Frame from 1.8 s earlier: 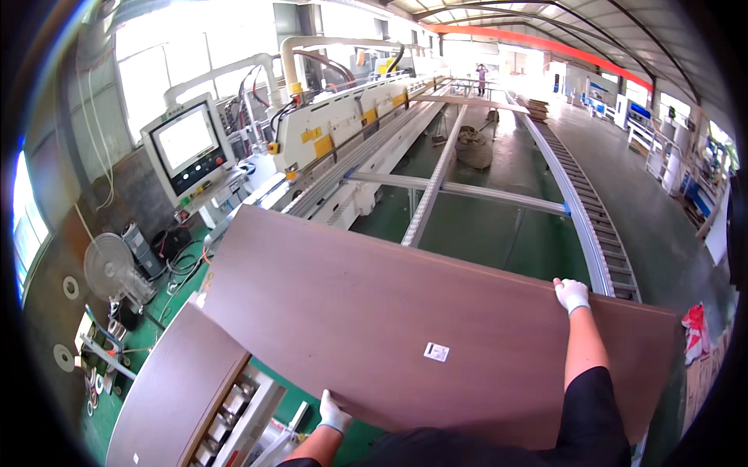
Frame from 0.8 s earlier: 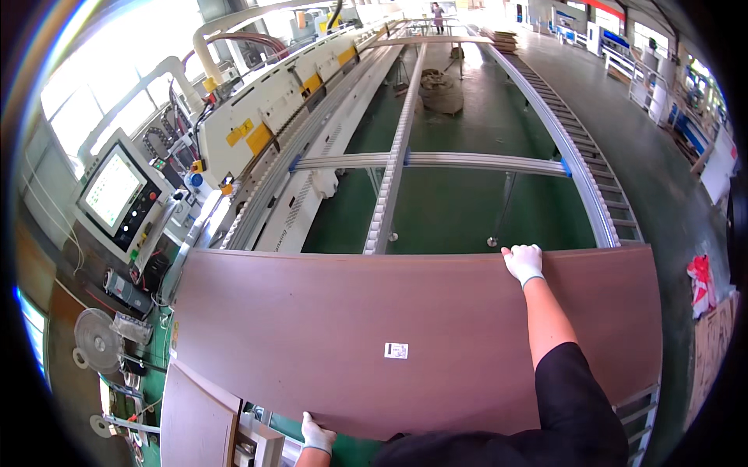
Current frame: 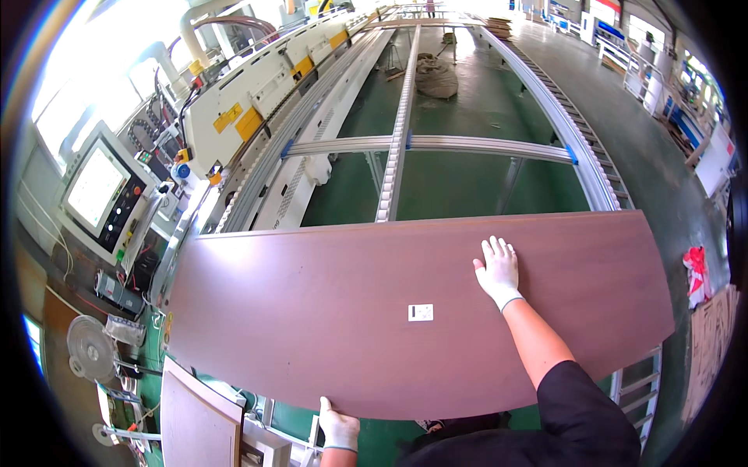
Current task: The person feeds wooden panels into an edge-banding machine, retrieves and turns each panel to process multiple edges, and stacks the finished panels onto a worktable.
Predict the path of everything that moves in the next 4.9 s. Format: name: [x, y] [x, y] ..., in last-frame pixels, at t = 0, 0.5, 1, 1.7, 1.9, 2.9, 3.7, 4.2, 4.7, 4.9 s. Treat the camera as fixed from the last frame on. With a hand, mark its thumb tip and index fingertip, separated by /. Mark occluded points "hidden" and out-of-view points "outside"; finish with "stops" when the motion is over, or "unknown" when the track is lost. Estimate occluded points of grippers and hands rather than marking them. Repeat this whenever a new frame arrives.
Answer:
brown wooden panel with round stickers: [415, 315] [418, 281] [390, 268] [362, 268] [377, 256] [458, 253] [487, 254] [444, 247] [314, 245] [307, 260]
left hand: [321, 398]/[334, 387] [327, 358]/[318, 355] [347, 340]/[349, 339] [217, 312]/[207, 307] [213, 310]/[204, 304] unknown
right hand: [478, 261]/[488, 242] [483, 226]/[491, 210] [480, 231]/[486, 215] [453, 272]/[465, 256] [446, 266]/[457, 251] [426, 262]/[432, 243] [427, 258]/[441, 252] [381, 284]/[392, 276] [428, 366]/[419, 353] [416, 369]/[407, 345]

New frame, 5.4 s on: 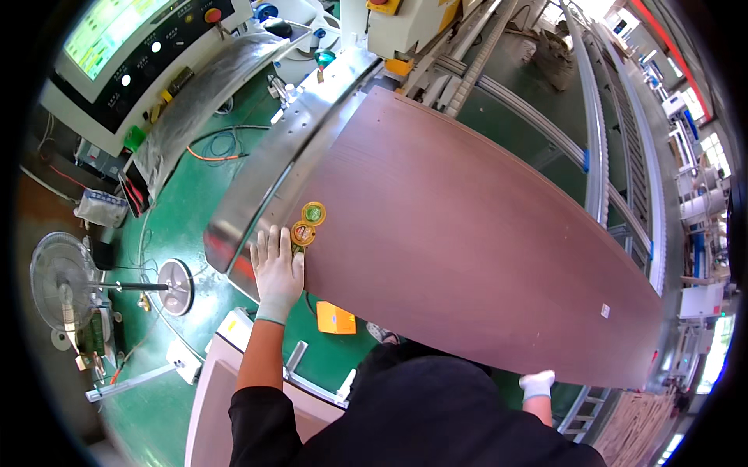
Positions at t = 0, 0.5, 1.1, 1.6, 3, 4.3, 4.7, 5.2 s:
brown wooden panel with round stickers: [479, 257] [465, 256] [445, 254] [470, 222] [628, 134] stops
brown wooden panel with white label: [234, 420] [234, 420] [234, 420] [234, 420] [234, 420] outside outside outside
left hand: [297, 257]/[282, 230] [277, 255]/[269, 229] [265, 250]/[257, 225] [293, 199]/[284, 177] [323, 162]/[302, 149] outside/[393, 464] outside outside
right hand: [550, 363]/[542, 351] [549, 384]/[536, 369] [554, 380]/[541, 369] [562, 347]/[550, 339] [482, 298]/[482, 295] [364, 443]/[346, 433] [351, 437]/[335, 423] [346, 430]/[342, 414]

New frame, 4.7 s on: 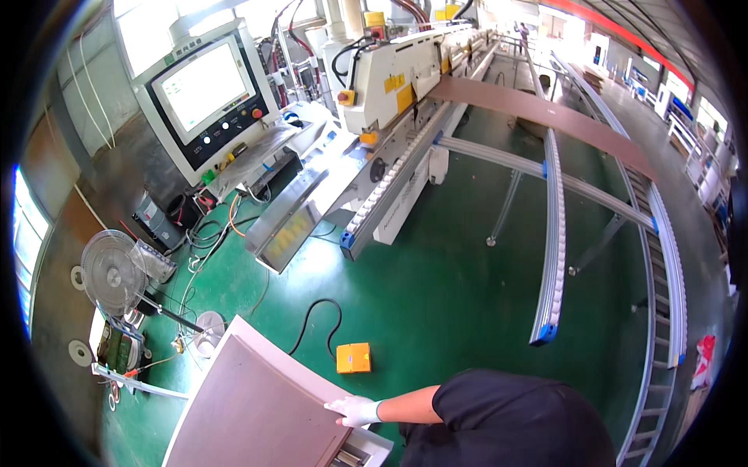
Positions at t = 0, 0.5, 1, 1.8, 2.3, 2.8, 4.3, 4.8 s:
brown wooden panel with white label: [245, 426] [235, 445] outside hidden outside hidden hidden hidden
right hand: [340, 421]/[327, 404] [337, 413]/[335, 397] [373, 438]/[373, 431] outside outside unknown

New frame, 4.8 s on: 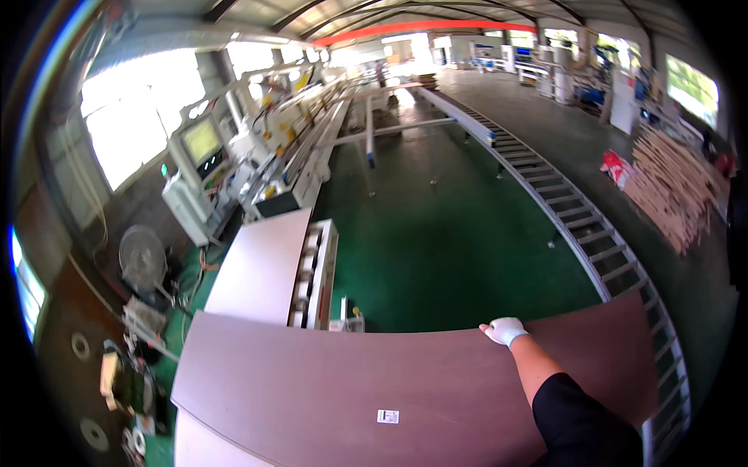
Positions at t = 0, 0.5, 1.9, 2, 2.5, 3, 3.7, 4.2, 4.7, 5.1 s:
brown wooden panel with white label: [403, 397] [405, 313] [385, 183] [381, 184] [380, 183] [378, 172] [356, 182] [341, 169] [319, 175] [316, 187]
left hand: outside/[328, 465] [319, 390]/[333, 387] [343, 235]/[350, 234] [340, 234]/[347, 233] [342, 228]/[349, 229] [348, 204]/[354, 206] [338, 176]/[338, 183] [294, 196]/[284, 194] [259, 205]/[254, 202] [258, 205]/[254, 203]
right hand: [481, 325]/[493, 331] [465, 226]/[479, 232] [428, 140]/[437, 145] [425, 143]/[433, 148] [421, 145]/[430, 149] [419, 144]/[422, 139] [399, 149]/[400, 143] [406, 152]/[407, 147] [406, 167]/[403, 177] [405, 168]/[405, 177]

